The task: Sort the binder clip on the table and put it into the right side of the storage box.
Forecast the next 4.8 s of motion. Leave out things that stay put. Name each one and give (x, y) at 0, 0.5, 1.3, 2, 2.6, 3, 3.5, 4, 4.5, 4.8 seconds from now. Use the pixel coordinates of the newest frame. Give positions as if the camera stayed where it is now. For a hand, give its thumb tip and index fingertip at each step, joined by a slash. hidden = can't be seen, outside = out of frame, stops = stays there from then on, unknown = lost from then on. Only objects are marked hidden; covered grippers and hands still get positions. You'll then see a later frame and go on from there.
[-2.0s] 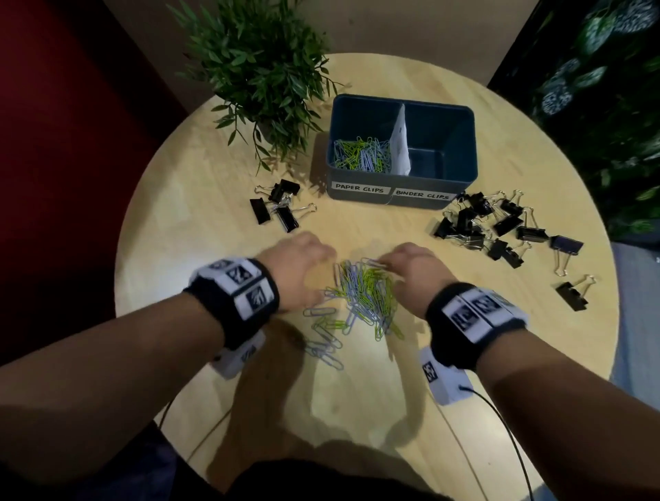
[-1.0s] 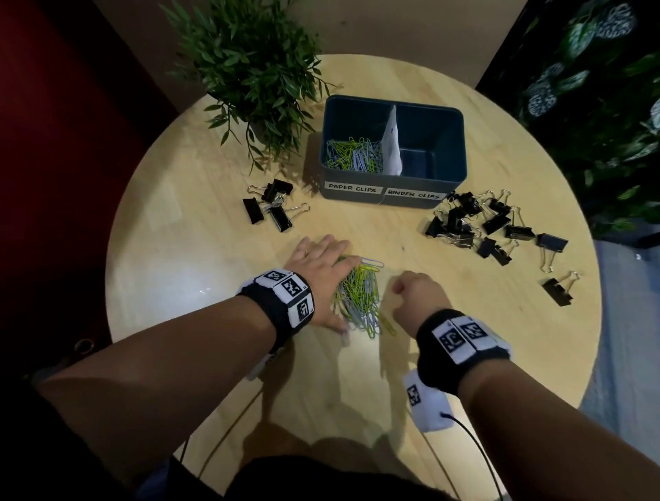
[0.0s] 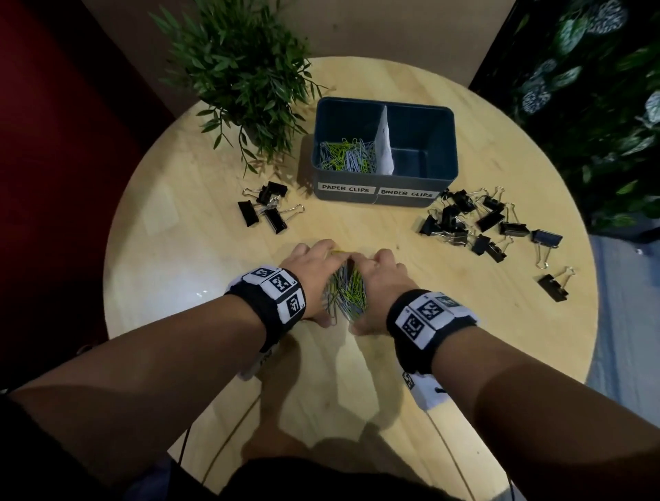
bunch of green and blue paper clips: (345, 289) (346, 240) (345, 140) (349, 150) stops
small bunch of green and blue paper clips: hidden (346, 282) (346, 282) (353, 301) (349, 303) (345, 293) (334, 266) (307, 194) (311, 150) (343, 140)
left hand: (332, 323)/(347, 249) (337, 246)/(342, 239) (337, 158)/(340, 133) (340, 311)/(335, 257) (353, 337)/(335, 271) (344, 311)/(342, 286) (322, 280)/(324, 278) (319, 207)/(318, 205) (327, 156)/(326, 156) (350, 138)/(345, 137)
right hand: (351, 326)/(353, 255) (356, 252)/(351, 244) (383, 150)/(368, 140) (387, 341)/(385, 290) (343, 341)/(355, 273) (352, 296)/(347, 282) (354, 258)/(355, 258) (358, 152)/(357, 128) (397, 186)/(375, 183) (393, 190)/(376, 186)

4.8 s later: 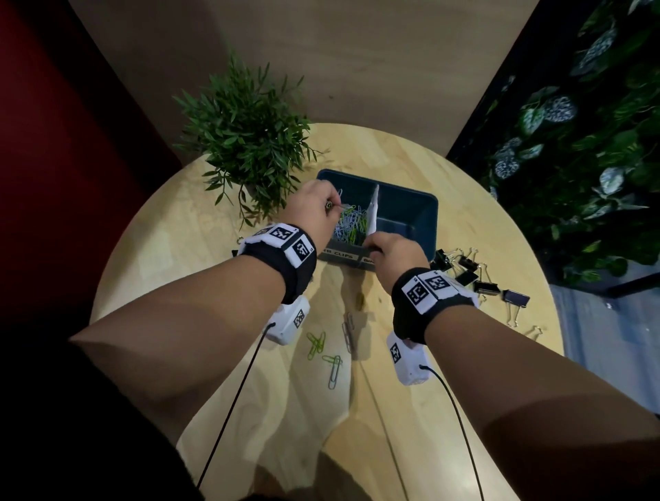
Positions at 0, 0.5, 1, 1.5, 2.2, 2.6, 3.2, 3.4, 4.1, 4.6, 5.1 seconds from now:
few green and blue paper clips: (328, 353) (328, 353) (343, 341) (357, 330) (340, 330) (337, 331) (334, 329) (338, 330) (342, 333) (346, 252) hidden
left hand: (339, 203)/(335, 201) (283, 231)/(290, 229) (285, 288)/(298, 279) (284, 288)/(304, 272) (327, 335)/(332, 316) (315, 329)/(339, 305) (334, 349)/(343, 312) (333, 338)/(336, 319) (328, 330)/(329, 329) (323, 243)/(329, 242) (341, 220)/(348, 210)
right hand: (376, 249)/(362, 244) (370, 317)/(354, 297) (321, 368)/(305, 343) (374, 344)/(365, 317) (350, 342)/(343, 317) (349, 335)/(352, 321) (349, 330)/(346, 320) (346, 331)/(347, 325) (359, 332)/(354, 329) (365, 277)/(366, 277) (365, 250)/(362, 236)

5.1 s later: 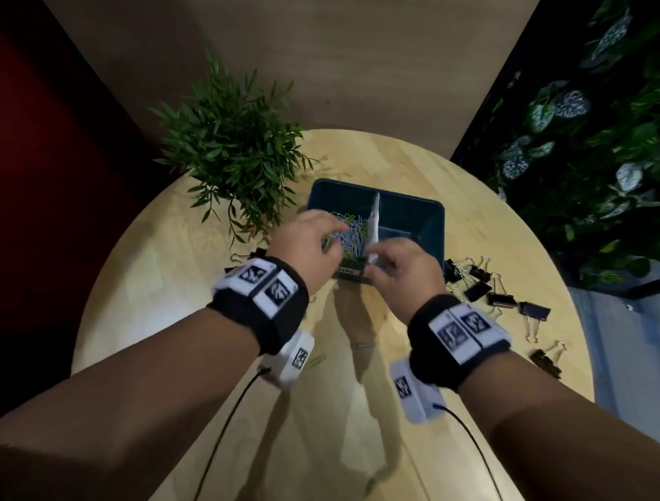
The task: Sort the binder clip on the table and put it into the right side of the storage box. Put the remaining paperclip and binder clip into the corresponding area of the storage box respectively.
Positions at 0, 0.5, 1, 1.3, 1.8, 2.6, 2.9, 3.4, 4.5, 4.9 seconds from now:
bunch of black binder clips: (452, 273) (452, 273) (452, 273) (452, 273) (452, 273) (452, 273) (463, 297) (455, 311) (440, 269) (423, 257)
handful of black binder clips: (478, 320) (478, 320) (478, 320) (478, 320) (478, 320) (478, 320) (480, 320) (469, 318) (435, 312) (435, 313)
left hand: (338, 234)/(346, 222) (318, 360)/(324, 349) (323, 352)/(327, 346) (323, 352)/(332, 345) (332, 338)/(337, 329) (398, 354)/(412, 335) (427, 328)/(472, 299) (427, 334)/(443, 320) (430, 274)/(441, 260) (413, 260)/(421, 213)
right hand: (366, 265)/(362, 249) (369, 347)/(364, 342) (353, 355)/(353, 350) (371, 361)/(361, 349) (384, 357)/(373, 343) (522, 310)/(550, 300) (457, 323)/(499, 278) (456, 333)/(470, 300) (430, 336)/(436, 308) (432, 333)/(438, 306)

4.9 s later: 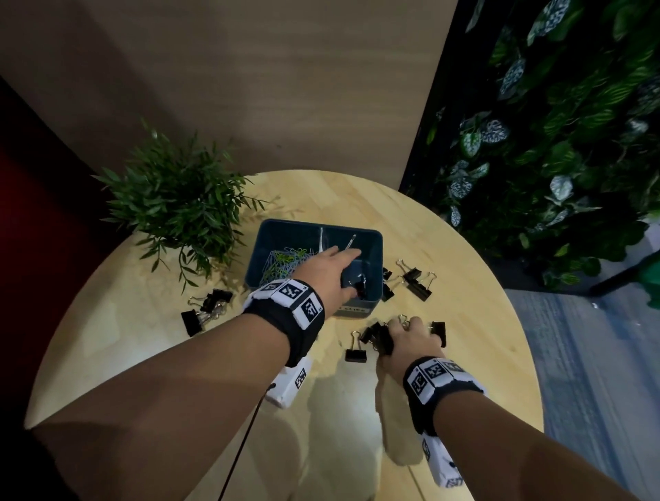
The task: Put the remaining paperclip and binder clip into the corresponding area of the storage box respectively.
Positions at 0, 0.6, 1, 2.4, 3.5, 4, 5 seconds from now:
handful of black binder clips: (385, 335) (403, 300) (352, 266) stops
cluster of black binder clips: (415, 283) (415, 283) hidden (387, 325) (401, 325) (357, 266) (352, 274)
black binder clip: (356, 354) (356, 354) (353, 354) (352, 381) (356, 357) (309, 288) (349, 291)
left hand: (353, 287)/(358, 244) (328, 280)/(342, 262) (349, 364)/(360, 343) (367, 405)/(365, 322) (350, 359)/(354, 345) (322, 285)/(315, 286) (344, 298)/(352, 284)
right hand: (385, 355)/(390, 327) (406, 318)/(396, 292) (351, 262)/(358, 224) (378, 373)/(388, 293) (405, 332)/(397, 327) (352, 283)/(347, 253) (376, 344)/(370, 333)

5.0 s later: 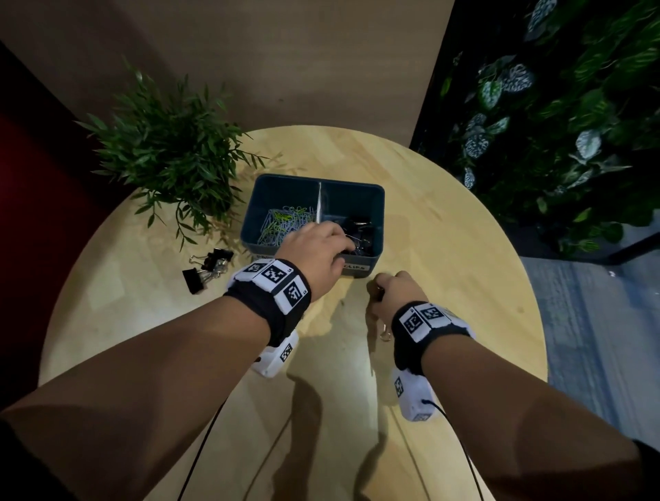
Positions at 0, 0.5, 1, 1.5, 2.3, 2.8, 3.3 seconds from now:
black binder clip: (241, 286) (241, 286) (241, 286) (231, 294) (287, 292) (292, 299) (342, 224)
small bunch of black binder clips: (207, 270) (207, 270) (213, 262) (227, 273) (272, 299) (276, 303) (276, 283)
left hand: (344, 254)/(354, 240) (332, 275)/(322, 222) (205, 284)/(207, 250) (230, 291)/(235, 252) (265, 309)/(272, 300) (274, 318)/(280, 297) (284, 302)/(293, 282)
right hand: (378, 303)/(373, 292) (345, 209)/(347, 186) (372, 302)/(370, 297) (236, 302)/(237, 280) (323, 263)/(313, 266) (300, 306)/(295, 291) (335, 229)/(332, 214)

